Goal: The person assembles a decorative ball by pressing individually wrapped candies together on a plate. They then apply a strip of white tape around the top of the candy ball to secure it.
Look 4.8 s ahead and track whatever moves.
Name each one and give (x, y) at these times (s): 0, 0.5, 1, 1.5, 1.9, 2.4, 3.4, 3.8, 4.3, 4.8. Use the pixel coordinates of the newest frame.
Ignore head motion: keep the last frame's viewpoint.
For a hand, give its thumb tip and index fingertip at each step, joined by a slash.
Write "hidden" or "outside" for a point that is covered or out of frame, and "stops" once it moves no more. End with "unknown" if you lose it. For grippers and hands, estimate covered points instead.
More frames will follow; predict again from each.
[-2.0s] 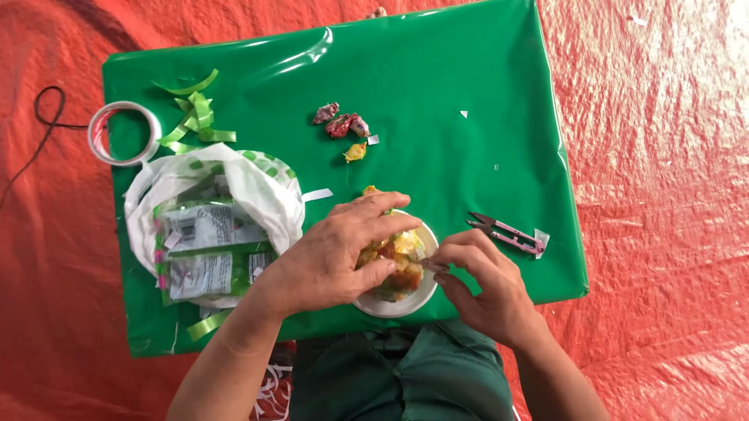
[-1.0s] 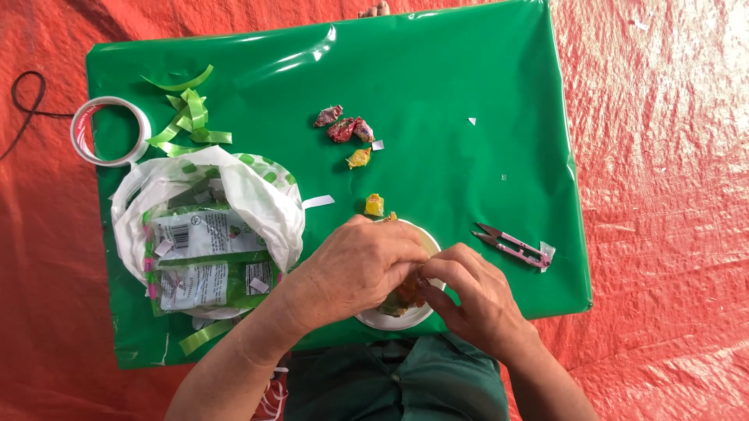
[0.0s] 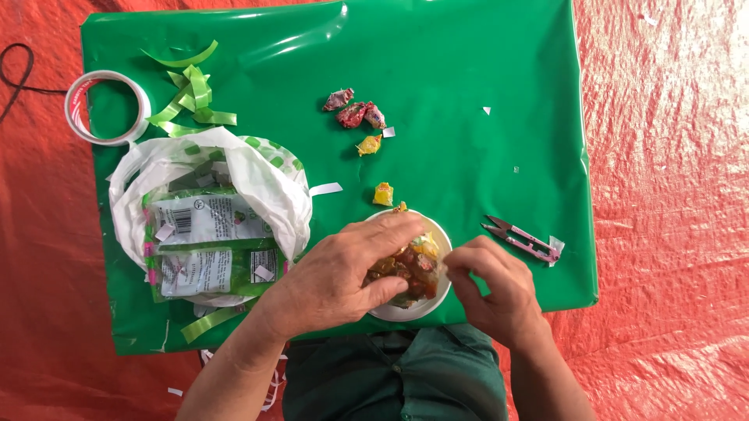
left hand: (403, 282)/(428, 225) (418, 303)/(406, 229) (428, 265)/(427, 273) (416, 288)/(410, 230) (428, 319)/(397, 227) (423, 307)/(400, 231) (389, 320)/(337, 255) (405, 316)/(336, 250) (409, 307)/(377, 236) (400, 311)/(383, 244)
right hand: (450, 262)/(448, 265) (441, 290)/(431, 237) (440, 292)/(428, 235) (454, 298)/(450, 231) (421, 313)/(425, 229) (419, 306)/(417, 233) (466, 294)/(446, 220) (450, 283)/(427, 212) (415, 293)/(395, 232) (413, 295)/(391, 245)

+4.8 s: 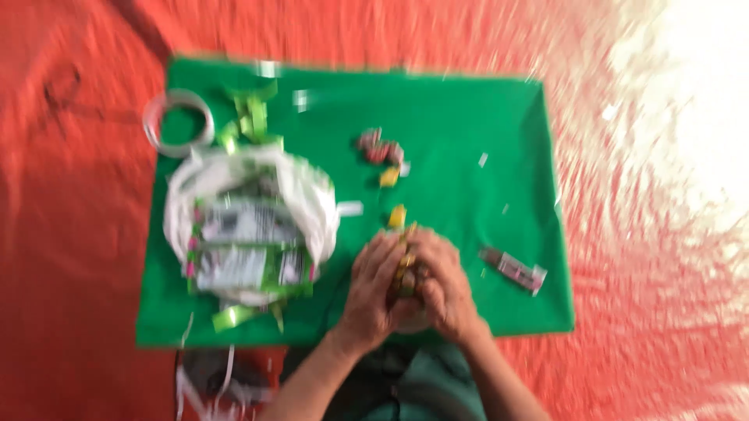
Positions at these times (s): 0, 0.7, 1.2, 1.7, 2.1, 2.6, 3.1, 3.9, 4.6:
left hand: (414, 306)/(402, 250) (420, 304)/(407, 255) (425, 314)/(397, 244) (398, 295)/(403, 248) (407, 300)/(420, 260) (401, 293)/(409, 248) (420, 305)/(420, 236) (381, 226)/(389, 216) (247, 185)/(260, 185)
right hand: (428, 287)/(409, 251) (426, 291)/(405, 258) (466, 296)/(433, 231) (468, 289)/(447, 248) (450, 295)/(431, 251) (452, 294)/(438, 245) (456, 296)/(442, 255) (486, 270)/(477, 243) (481, 269)/(476, 244)

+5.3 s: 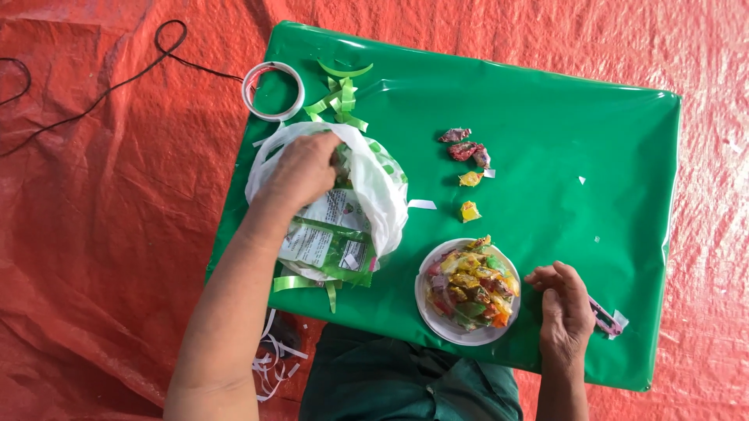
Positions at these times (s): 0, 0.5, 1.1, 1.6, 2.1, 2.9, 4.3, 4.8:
white plastic bag with green candy packets: (328, 201) (328, 201) (329, 201) (331, 224) (332, 223) (330, 216) (327, 201) (327, 201)
green wrapped candy: hidden hidden hidden hidden hidden hidden outside (479, 401)
left hand: (332, 169)/(340, 159) (325, 167)/(321, 176) (337, 160)/(335, 97) (326, 223)/(325, 224) (328, 170)/(344, 169) (330, 167)/(345, 150) outside/(453, 356) (482, 409)/(484, 388)
right hand: (553, 289)/(552, 264) (549, 289)/(547, 266) (546, 289)/(542, 267) (542, 289)/(535, 271) (546, 287)/(535, 271) (543, 287)/(533, 269) (479, 419)/(471, 420) (476, 414)/(479, 393)

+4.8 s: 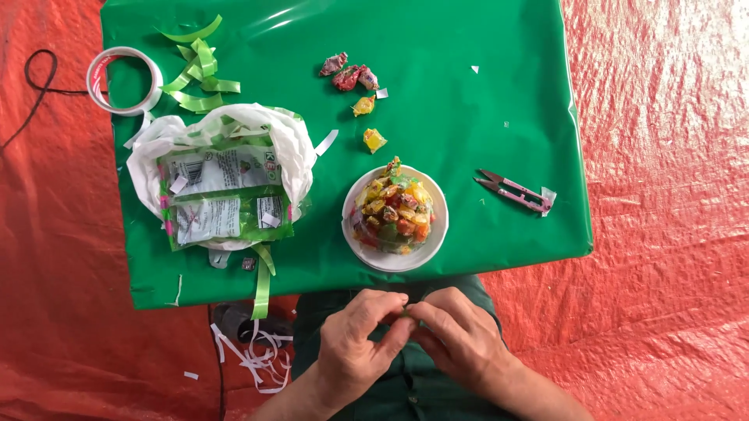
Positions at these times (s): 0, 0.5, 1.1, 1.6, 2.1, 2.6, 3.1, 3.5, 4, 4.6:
green wrapped candy: (406, 313) (449, 294) (427, 218) (413, 218) stops
left hand: (411, 319)/(404, 299) (401, 313)/(401, 291) (409, 245)/(379, 166) (415, 238)/(393, 174) (417, 244)/(386, 164) (421, 235)/(398, 169) (416, 233)/(389, 163) (389, 234)/(377, 165) (395, 232)/(394, 180) (396, 234)/(393, 179)
right hand: (412, 326)/(410, 307) (457, 297)/(449, 295) (431, 220)/(433, 213) (418, 218)/(419, 212) (432, 219)/(438, 199) (412, 230)/(406, 172) (410, 236)/(407, 170) (425, 227)/(411, 172) (415, 225)/(403, 177) (417, 228)/(406, 171)

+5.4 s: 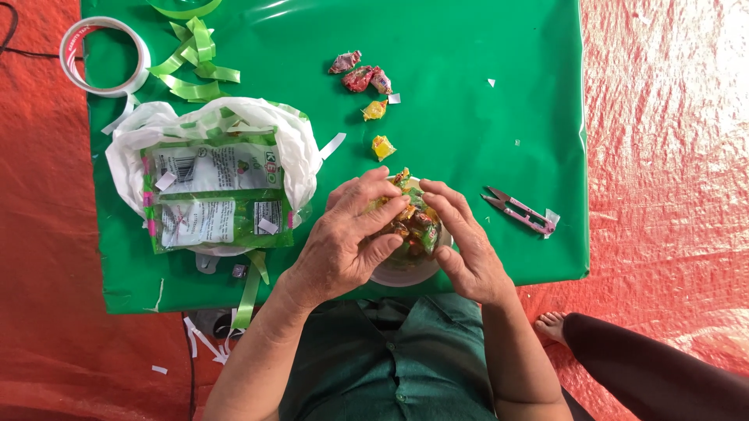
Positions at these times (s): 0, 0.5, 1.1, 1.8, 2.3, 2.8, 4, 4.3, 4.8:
left hand: (406, 240)/(409, 201) (411, 243)/(413, 196) (407, 217)/(415, 204) (393, 257)/(411, 198) (383, 251)/(409, 201) (389, 249)/(410, 198) (394, 266)/(412, 207) (396, 264)/(413, 201) (398, 262)/(415, 194)
right hand: (437, 255)/(422, 195) (439, 255)/(421, 196) (441, 253)/(423, 197) (450, 261)/(426, 202) (490, 245)/(470, 197) (434, 252)/(408, 209) (445, 240)/(425, 198) (447, 240)/(426, 196) (453, 236)/(430, 192)

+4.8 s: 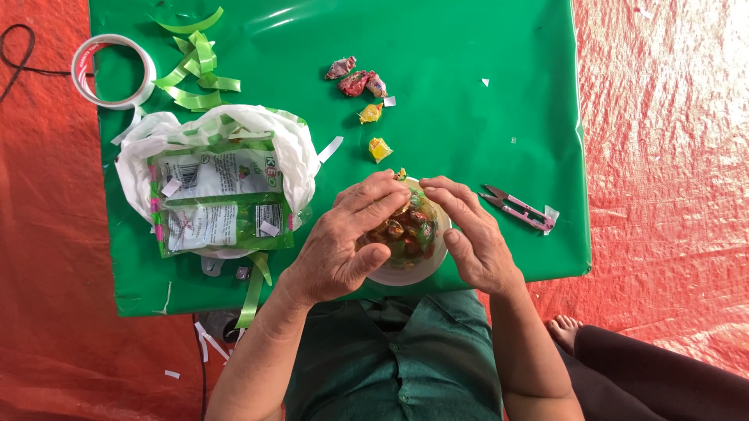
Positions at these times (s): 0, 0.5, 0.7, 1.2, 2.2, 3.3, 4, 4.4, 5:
green wrapped candy: hidden hidden hidden hidden hidden hidden hidden (236, 183) (411, 379)
left hand: (393, 258)/(410, 192) (140, 288)/(119, 262) (175, 318)/(157, 288) (276, 302)/(283, 301) (309, 371)/(307, 357) (243, 141)/(245, 149) (237, 135)/(239, 146) (229, 203)/(220, 146) (403, 376)/(407, 364)
right hand: (448, 232)/(425, 190) (560, 247)/(558, 222) (565, 254)/(580, 235) (484, 276)/(489, 281) (468, 287)/(468, 277) (534, 262)/(518, 248) (532, 262)/(517, 247) (531, 269)/(516, 252) (434, 394)/(419, 381)

